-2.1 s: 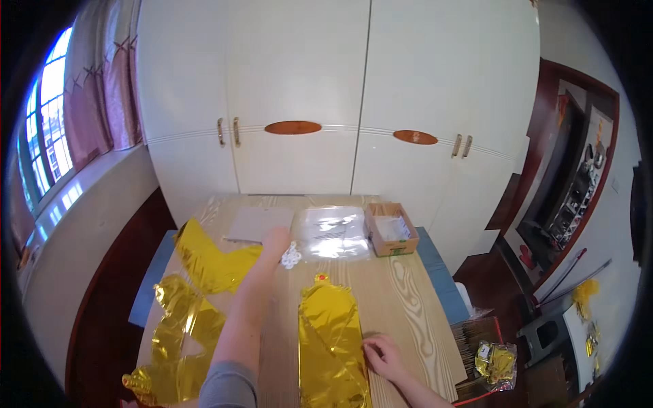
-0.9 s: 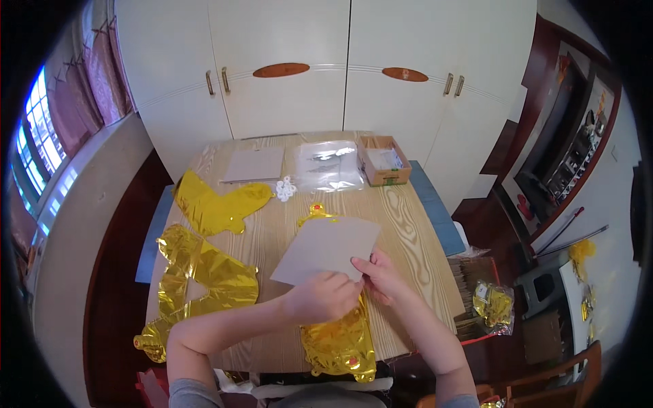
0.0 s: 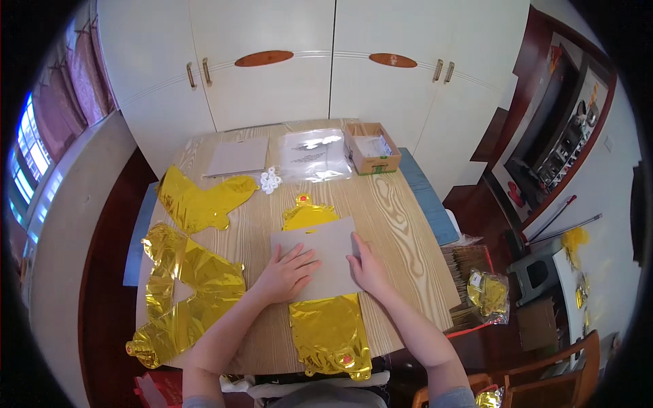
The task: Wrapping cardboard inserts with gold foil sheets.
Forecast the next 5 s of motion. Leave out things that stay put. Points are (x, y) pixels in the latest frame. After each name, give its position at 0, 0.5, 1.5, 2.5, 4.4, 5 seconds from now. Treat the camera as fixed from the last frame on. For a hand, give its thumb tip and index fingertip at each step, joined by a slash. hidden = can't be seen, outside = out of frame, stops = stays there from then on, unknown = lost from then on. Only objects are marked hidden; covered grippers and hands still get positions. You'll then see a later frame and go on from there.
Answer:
cardboard insert with FALL print and grey back: (316, 259) (316, 264) (316, 264) (316, 264) (319, 262) (315, 286)
long gold foil balloon: (323, 302) (323, 302) (323, 302) (323, 302) (308, 260) (309, 283)
left hand: (308, 280)/(318, 263) (307, 284)/(318, 269) (311, 285)/(322, 274) (312, 285)/(322, 275) (305, 283)/(315, 262) (294, 314)/(308, 290)
right hand: (350, 257)/(354, 235) (334, 284)/(341, 252) unknown

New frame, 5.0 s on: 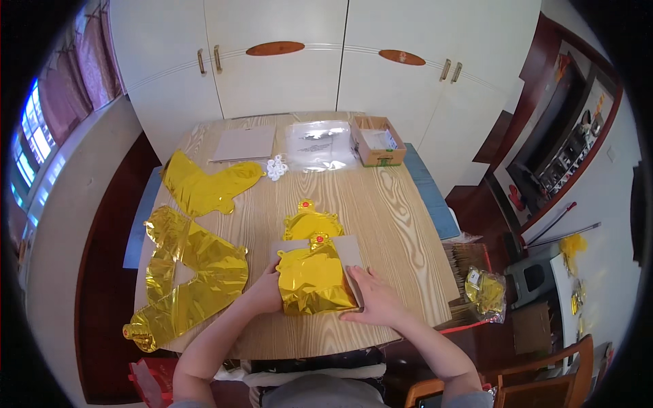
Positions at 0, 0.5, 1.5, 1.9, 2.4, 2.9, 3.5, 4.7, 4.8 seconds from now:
left hand: (295, 300)/(310, 277) (301, 314)/(289, 277) (343, 345)/(347, 310) stops
right hand: (342, 318)/(354, 268) (343, 311)/(355, 268) (349, 297)/(356, 261) (349, 296)/(354, 262) (336, 248)/(345, 231) (337, 240)/(336, 239) (345, 291)/(340, 279) (305, 296)/(288, 281) (304, 288)/(290, 273)

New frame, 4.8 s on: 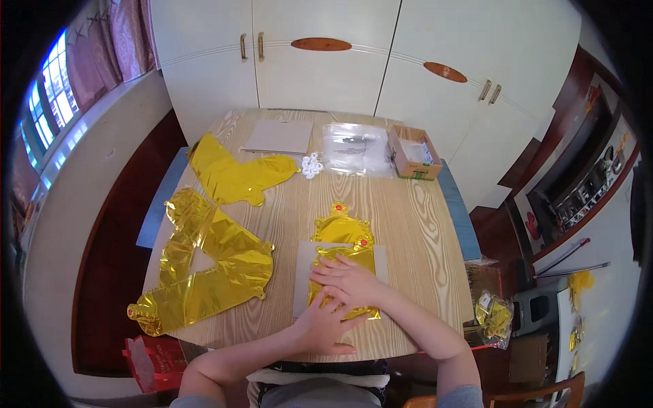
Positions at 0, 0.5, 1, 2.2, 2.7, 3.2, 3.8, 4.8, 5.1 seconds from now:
cardboard insert with FALL print and grey back: (341, 280) (341, 280) (341, 280) (341, 280) (342, 282) (421, 183) (360, 329) (364, 314) (369, 329)
long gold foil balloon: (343, 263) (341, 266) hidden (342, 265) (345, 271) (348, 272) (358, 257) (358, 257) (348, 245)
right hand: (326, 291)/(313, 275) (349, 274)/(356, 234) (370, 308)/(378, 264) (373, 262)/(377, 242) (378, 251)/(381, 248) (455, 206)/(455, 202) (387, 360)/(380, 355) (384, 314)/(382, 298) (361, 248)/(374, 224)

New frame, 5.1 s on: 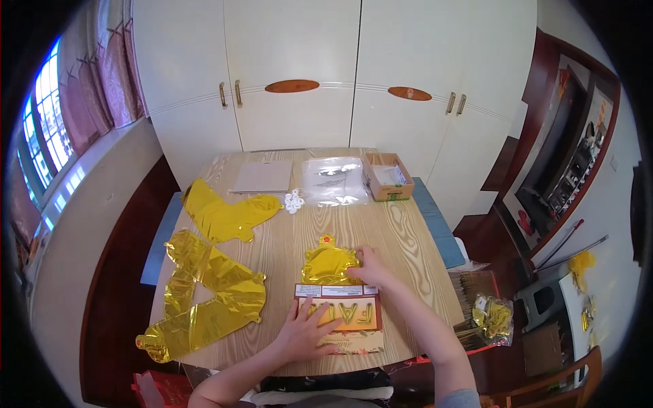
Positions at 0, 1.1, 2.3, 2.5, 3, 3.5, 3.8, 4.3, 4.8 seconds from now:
long gold foil balloon: (331, 268) (334, 283) (334, 283) (324, 297) (335, 318) (339, 320) (340, 321) (335, 320) (329, 320)
left hand: (337, 348)/(340, 321) (357, 368)/(352, 336) (359, 365)/(356, 329) (360, 365)/(356, 330) (356, 367)/(345, 330) (331, 335)/(321, 328) (346, 338)/(340, 302) (344, 344)/(338, 303) (316, 342)/(302, 301)
right hand: (347, 270)/(357, 248) (354, 294)/(357, 285) (348, 287)/(349, 284) (356, 306)/(354, 301) (363, 332)/(353, 329) (362, 338)/(352, 333) (357, 341)/(351, 335) (347, 333)/(353, 307) (347, 345)/(359, 308)

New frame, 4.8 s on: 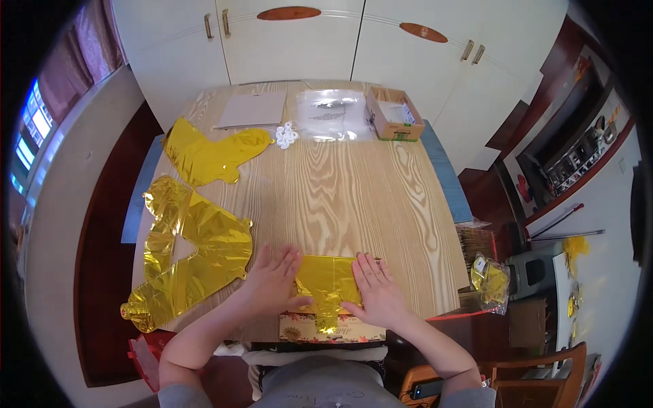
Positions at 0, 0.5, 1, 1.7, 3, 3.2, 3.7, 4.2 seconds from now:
left hand: (310, 300)/(294, 252) (344, 277)/(364, 256) (343, 275)/(364, 259) stops
right hand: (344, 304)/(359, 261) (344, 302)/(360, 263) (327, 316)/(339, 282) (340, 289)/(338, 282) (337, 302)/(334, 292) (338, 304)/(333, 293) (322, 343)/(326, 305) (324, 343)/(330, 309)

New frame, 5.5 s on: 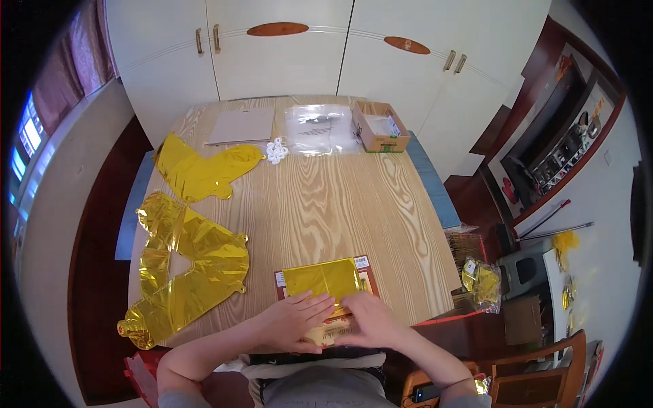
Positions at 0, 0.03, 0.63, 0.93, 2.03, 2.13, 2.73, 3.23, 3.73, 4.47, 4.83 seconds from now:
cardboard insert with FALL print and grey back: (330, 303) (329, 302) (331, 303) (330, 302) (330, 303) (330, 303) (334, 306) (423, 295) (396, 257) stops
left hand: (321, 351)/(331, 307) (321, 350)/(330, 306) (322, 353)/(329, 307) (320, 342)/(320, 305) (326, 301)/(326, 268) (326, 301)/(330, 270) (329, 304)/(330, 268) (324, 299)/(334, 276) (319, 301)/(331, 280) (324, 310)/(322, 275) (325, 317)/(319, 277)
right hand: (337, 333)/(344, 301) (339, 326)/(345, 297) (346, 291)/(347, 261) (345, 294)/(346, 259) (345, 337)/(339, 303) (339, 350)/(331, 324) (346, 350)/(335, 336) (437, 320)/(434, 317) (373, 286)/(368, 266) (330, 294)/(333, 262) (328, 297)/(332, 263)

